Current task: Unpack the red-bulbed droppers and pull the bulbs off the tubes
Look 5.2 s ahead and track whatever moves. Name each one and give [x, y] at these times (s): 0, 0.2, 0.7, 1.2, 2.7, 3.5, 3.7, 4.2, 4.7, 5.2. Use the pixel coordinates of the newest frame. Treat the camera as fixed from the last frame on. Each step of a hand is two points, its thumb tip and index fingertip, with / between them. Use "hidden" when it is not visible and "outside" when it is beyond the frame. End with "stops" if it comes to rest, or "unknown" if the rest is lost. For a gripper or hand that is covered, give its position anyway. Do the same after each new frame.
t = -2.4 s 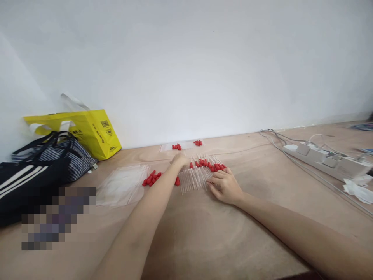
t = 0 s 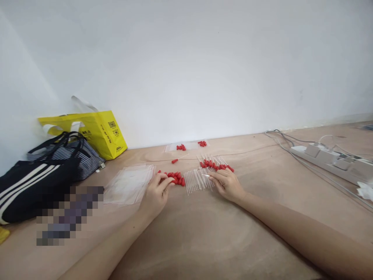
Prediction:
red dropper bulb: [174, 180] [158, 170] [158, 172] hidden hidden hidden hidden hidden hidden hidden
clear dropper tube: [207, 176] [210, 168] [203, 172] hidden hidden hidden hidden hidden hidden hidden
red dropper bulb: [174, 161] [174, 161] [174, 161] [175, 156] [191, 189] [168, 182] [165, 178] [168, 185] [167, 166] [167, 169]
clear dropper tube: [181, 159] [181, 159] [181, 159] [179, 157] [196, 187] [203, 174] [190, 173] [188, 178] hidden hidden
left hand: [170, 184]/[174, 182] [157, 172]/[160, 167] [159, 167]/[155, 172] [177, 158]/[176, 156] [189, 190]/[194, 185] [166, 184]/[171, 178] [165, 183]/[170, 175] [171, 188]/[171, 187] [168, 167]/[166, 167] [164, 167]/[166, 170]
right hand: [213, 179]/[209, 177] [215, 174]/[208, 169] [207, 178]/[203, 178] [215, 179]/[213, 180] [204, 187]/[194, 186] [209, 180]/[200, 173] [197, 179]/[193, 179] [190, 179]/[193, 179] [218, 172]/[214, 170] [209, 162]/[211, 163]

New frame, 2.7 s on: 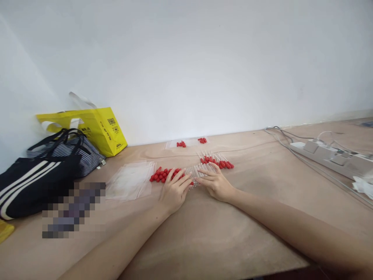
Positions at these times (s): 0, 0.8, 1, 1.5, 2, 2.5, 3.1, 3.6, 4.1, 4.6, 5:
red dropper bulb: [192, 184] [170, 177] [167, 174] [169, 180] [167, 162] [167, 165] stops
clear dropper tube: [197, 182] [204, 169] [191, 168] [189, 174] hidden hidden hidden hidden hidden hidden hidden
red dropper bulb: hidden hidden hidden hidden hidden hidden [207, 160] [195, 182] [191, 183] stops
clear dropper tube: hidden hidden hidden hidden hidden hidden [208, 156] [197, 177] [198, 182] stops
left hand: [189, 185]/[195, 181] [167, 180]/[172, 174] [165, 179]/[170, 171] [172, 184]/[171, 183] [168, 164]/[166, 164] [164, 163]/[166, 166] [166, 158]/[167, 155] [194, 174]/[197, 180] [191, 185]/[191, 184] [190, 183]/[193, 184] [186, 186]/[193, 187]
right hand: [204, 182]/[194, 182] [209, 176]/[200, 169] [197, 174]/[193, 175] [190, 175]/[193, 175] [218, 168]/[214, 166] [209, 158]/[211, 159] [208, 158]/[209, 160] [198, 181]/[192, 177] [204, 182]/[198, 177] [205, 182]/[200, 184] [207, 182]/[200, 186]

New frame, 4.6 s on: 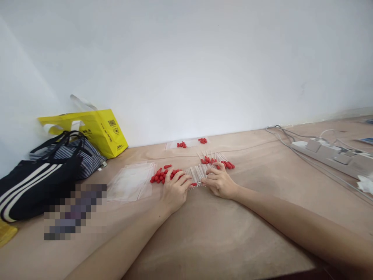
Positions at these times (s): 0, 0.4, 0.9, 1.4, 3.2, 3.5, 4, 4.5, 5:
red dropper bulb: [194, 185] [194, 186] [191, 185] [172, 184] hidden hidden hidden hidden hidden
clear dropper tube: [200, 184] [200, 184] [199, 184] [203, 166] hidden hidden hidden hidden hidden
red dropper bulb: hidden hidden hidden hidden [218, 166] [206, 161] [193, 177] [198, 184] [196, 186]
clear dropper tube: hidden hidden hidden hidden [219, 159] [212, 159] [201, 173] [204, 183] [201, 186]
left hand: [191, 184]/[194, 185] [187, 187]/[193, 188] [182, 186]/[189, 186] [174, 184]/[174, 182] [191, 182]/[191, 184] [191, 181]/[192, 181] [193, 179]/[195, 177] [197, 184]/[199, 183] [191, 186]/[196, 189]
right hand: [206, 183]/[201, 185] [208, 182]/[201, 186] [207, 182]/[204, 184] [202, 169]/[200, 171] [220, 160]/[222, 161] [212, 161]/[211, 166] [207, 171]/[207, 172] [205, 183]/[201, 183] [205, 186]/[202, 188]

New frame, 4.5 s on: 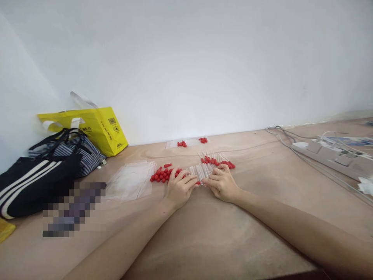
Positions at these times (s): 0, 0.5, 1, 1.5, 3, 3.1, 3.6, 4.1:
red dropper bulb: [198, 183] [196, 186] [165, 175] [157, 165] hidden hidden hidden hidden
clear dropper tube: [203, 182] [201, 185] [206, 169] [204, 167] hidden hidden hidden hidden
red dropper bulb: hidden hidden hidden hidden [206, 167] [203, 173] [194, 180] [196, 186]
clear dropper tube: hidden hidden hidden hidden [212, 164] [211, 170] [203, 179] [202, 185]
left hand: [197, 184]/[199, 182] [191, 185]/[196, 189] [164, 177]/[166, 174] [161, 167]/[159, 168] [193, 180]/[194, 176] [198, 181]/[197, 170] [193, 182]/[195, 180] [195, 185]/[197, 186]
right hand: [205, 183]/[201, 183] [205, 186]/[202, 187] [211, 174]/[203, 168] [208, 172]/[204, 171] [207, 164]/[208, 164] [206, 173]/[209, 171] [208, 180]/[206, 178] [205, 185]/[202, 187]

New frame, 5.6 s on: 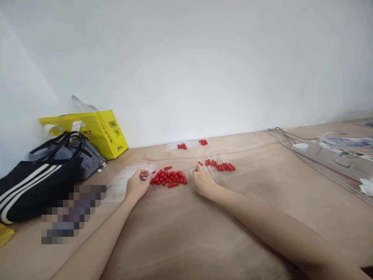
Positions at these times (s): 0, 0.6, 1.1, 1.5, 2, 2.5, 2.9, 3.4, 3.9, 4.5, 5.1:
red dropper bulb: [200, 163] [200, 163] [209, 160] [217, 157] [206, 174] [194, 182] [197, 186] [196, 188] [189, 187] [168, 161] hidden
clear dropper tube: [196, 159] [196, 159] [199, 156] [225, 155] [215, 171] [203, 180] [204, 185] [203, 187] [203, 185] [208, 165] hidden
left hand: [151, 175]/[148, 174] [170, 179]/[171, 180] [197, 194]/[186, 190] [192, 190]/[184, 186] [196, 190]/[187, 184] [195, 183]/[196, 183] [197, 186]/[198, 185] [194, 187]/[196, 189] [185, 185]/[190, 188] [166, 164]/[167, 159] [187, 184]/[185, 187]
right hand: [198, 179]/[195, 180] [202, 157]/[202, 155] [202, 154]/[203, 150] [225, 154]/[226, 153] [218, 166]/[217, 170] [207, 181]/[205, 180] [206, 185]/[203, 187] [208, 187]/[204, 190] [210, 185]/[207, 188] [211, 169]/[206, 170] [214, 158]/[213, 160]

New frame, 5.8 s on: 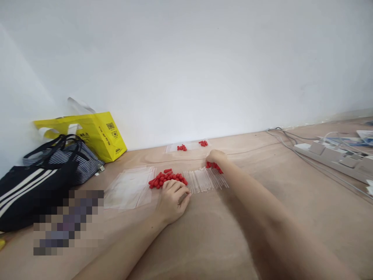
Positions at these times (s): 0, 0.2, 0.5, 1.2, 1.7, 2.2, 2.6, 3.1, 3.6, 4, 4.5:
red dropper bulb: hidden [209, 164] [212, 171] [197, 186] [200, 190] [201, 192] [201, 192] [200, 192] [189, 188] [178, 178] [168, 165]
clear dropper tube: hidden [209, 157] [217, 165] [206, 187] [206, 188] [207, 190] [207, 191] [207, 191] [211, 183] [215, 169] [211, 172]
left hand: [189, 194]/[189, 196] [189, 194]/[189, 196] [190, 192]/[192, 188] [193, 187]/[195, 187] [199, 191]/[203, 185] [197, 191]/[202, 192] [193, 192]/[202, 191] [193, 192]/[202, 192] [187, 190]/[193, 191] [176, 182]/[179, 176] [169, 168]/[166, 166]
right hand: [209, 167]/[210, 167] [209, 159]/[210, 162] [212, 163]/[213, 163] [208, 191]/[205, 185] [208, 190]/[204, 188] [211, 189]/[208, 192] [212, 190]/[207, 193] [211, 190]/[208, 193] [217, 185]/[213, 186] [219, 170]/[213, 171] [212, 176]/[210, 177]

